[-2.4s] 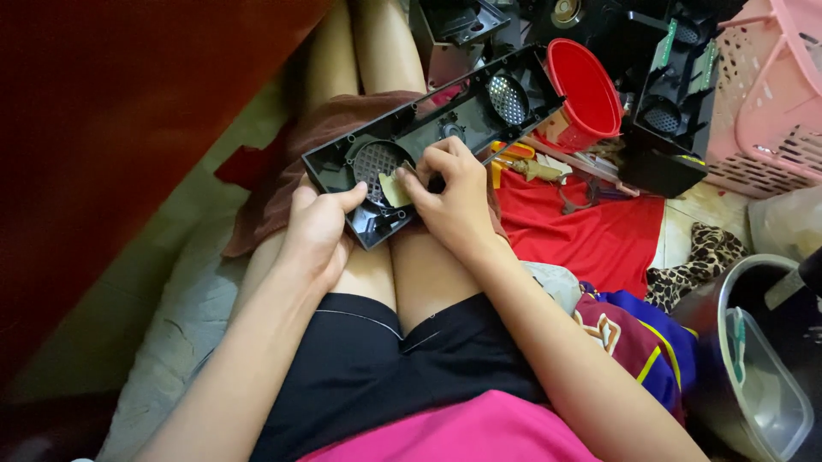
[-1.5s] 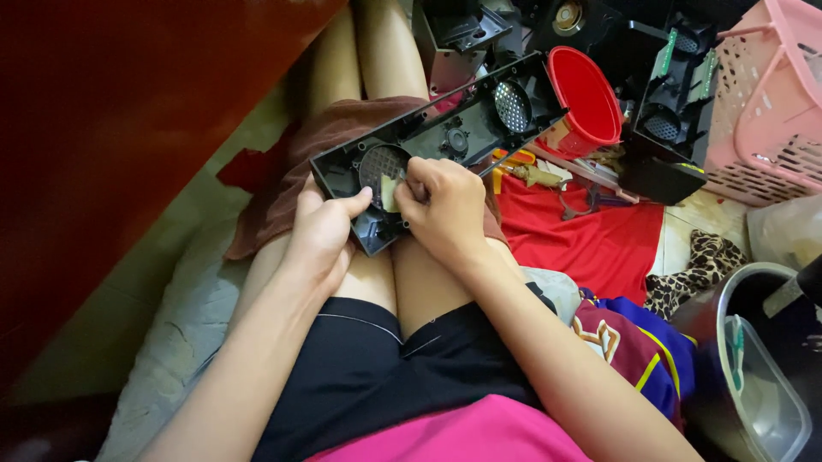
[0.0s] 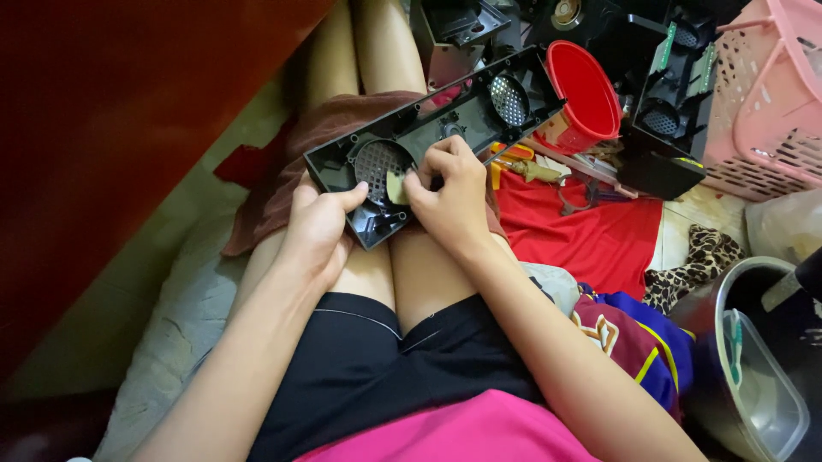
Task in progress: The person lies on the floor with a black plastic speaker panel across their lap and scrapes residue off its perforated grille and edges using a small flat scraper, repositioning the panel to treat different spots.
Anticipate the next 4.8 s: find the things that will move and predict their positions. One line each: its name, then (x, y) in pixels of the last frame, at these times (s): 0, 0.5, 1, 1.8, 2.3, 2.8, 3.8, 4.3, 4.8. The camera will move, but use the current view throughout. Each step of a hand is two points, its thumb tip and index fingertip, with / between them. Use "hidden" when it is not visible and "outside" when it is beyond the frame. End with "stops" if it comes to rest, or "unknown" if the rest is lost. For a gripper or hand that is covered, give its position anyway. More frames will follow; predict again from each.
small flat yellowish scraper: (398, 186) (402, 185) (397, 190) (384, 176) (392, 185) (396, 174) (400, 180) (399, 182) (423, 147)
right hand: (409, 176)/(429, 193) (414, 174)/(431, 191) (407, 180)/(427, 195) (390, 163)/(417, 179) (398, 180)/(419, 191) (408, 167)/(423, 182) (413, 170)/(422, 183) (412, 173)/(422, 184) (433, 137)/(443, 143)

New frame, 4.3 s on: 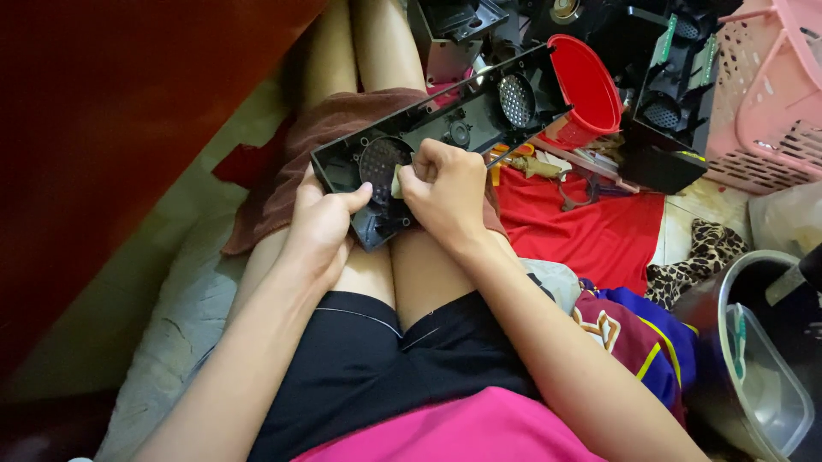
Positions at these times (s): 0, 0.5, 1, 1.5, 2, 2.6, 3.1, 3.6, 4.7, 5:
small flat yellowish scraper: (398, 181) (422, 146) (426, 154) (402, 139) (375, 159) (378, 155) (377, 161) (378, 166) (385, 160) (381, 158)
right hand: (411, 172)/(422, 183) (433, 136)/(442, 142) (424, 157)/(429, 144) (401, 138)/(408, 124) (373, 147)/(381, 148) (381, 145)/(389, 150) (379, 152)/(385, 154) (384, 166)/(390, 167) stops

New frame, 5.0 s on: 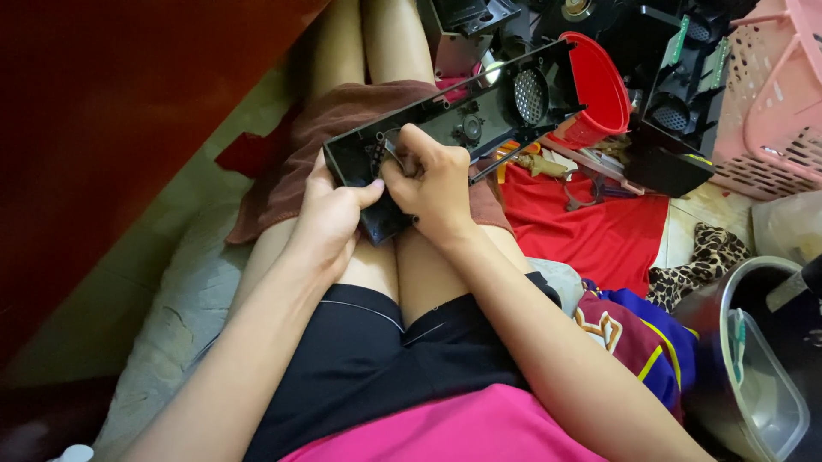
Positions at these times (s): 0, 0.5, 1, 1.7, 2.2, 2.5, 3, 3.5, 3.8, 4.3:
right hand: (393, 162)/(400, 163) (388, 168)/(397, 164) (395, 156)/(407, 140) (400, 165)/(402, 134) (398, 172)/(400, 146) (397, 166)/(400, 138) (402, 164)/(401, 132) (400, 170)/(400, 130) (399, 165)/(400, 130) (401, 169)/(404, 136)

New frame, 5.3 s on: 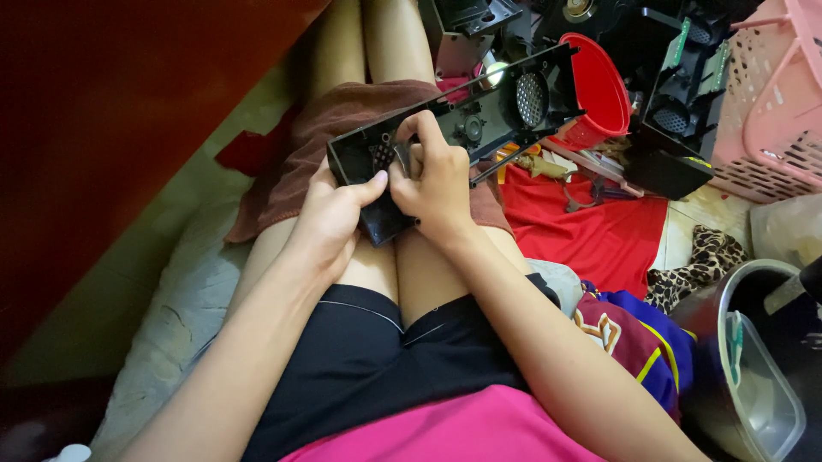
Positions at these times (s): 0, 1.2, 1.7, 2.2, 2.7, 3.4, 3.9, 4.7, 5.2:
small flat yellowish scraper: (401, 157) (418, 128) (393, 175) (404, 169) (408, 164) (410, 162) (415, 162) (421, 168) (398, 170)
left hand: (389, 171)/(370, 154) (373, 175)/(371, 151) stops
right hand: (402, 165)/(402, 141) (416, 125)/(440, 120) (387, 162)/(409, 162) (404, 161)/(418, 170) (411, 159)/(426, 169) (413, 154)/(429, 166) (418, 156)/(430, 165) (421, 163)/(437, 171) (396, 159)/(416, 169)

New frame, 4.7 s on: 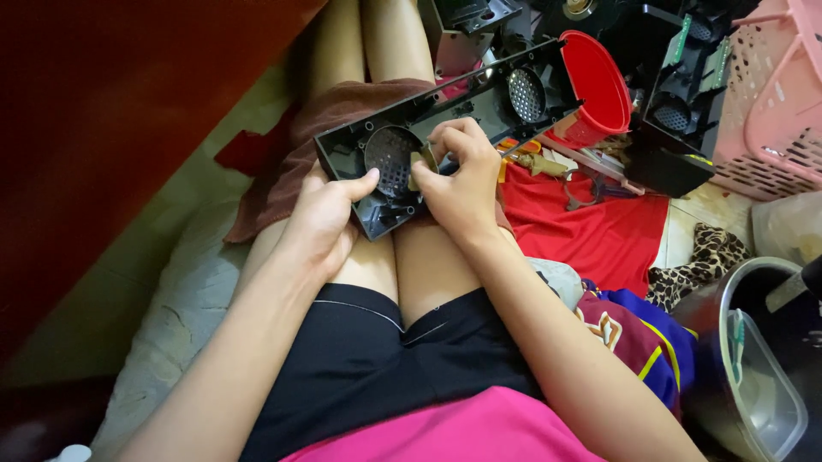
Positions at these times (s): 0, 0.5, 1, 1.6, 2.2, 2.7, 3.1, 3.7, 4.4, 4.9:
black plastic speaker panel: (451, 130) (449, 130) (448, 129) (447, 129) (450, 135) (432, 216) (437, 218) (409, 198) (316, 179) (320, 166)
small flat yellowish scraper: (420, 167) (396, 169) (401, 164) (405, 173) (443, 133) (543, 166) (564, 201) (551, 148) (445, 133) (430, 136)
left hand: (376, 171)/(356, 152) (375, 169)/(356, 152) (373, 171)/(351, 154) (373, 172)/(353, 153) (367, 169)/(342, 152) (276, 194)/(289, 188) (293, 210)/(275, 154) (544, 247)/(519, 124) (432, 164)/(408, 75) (422, 166)/(386, 57)
right hand: (420, 162)/(436, 170) (395, 157)/(415, 168) (402, 155)/(418, 166) (404, 167)/(416, 174) (441, 127)/(449, 126) (543, 165)/(559, 163) (563, 201)/(574, 196) (550, 143)/(573, 135) (444, 136)/(444, 124) (428, 139)/(427, 129)

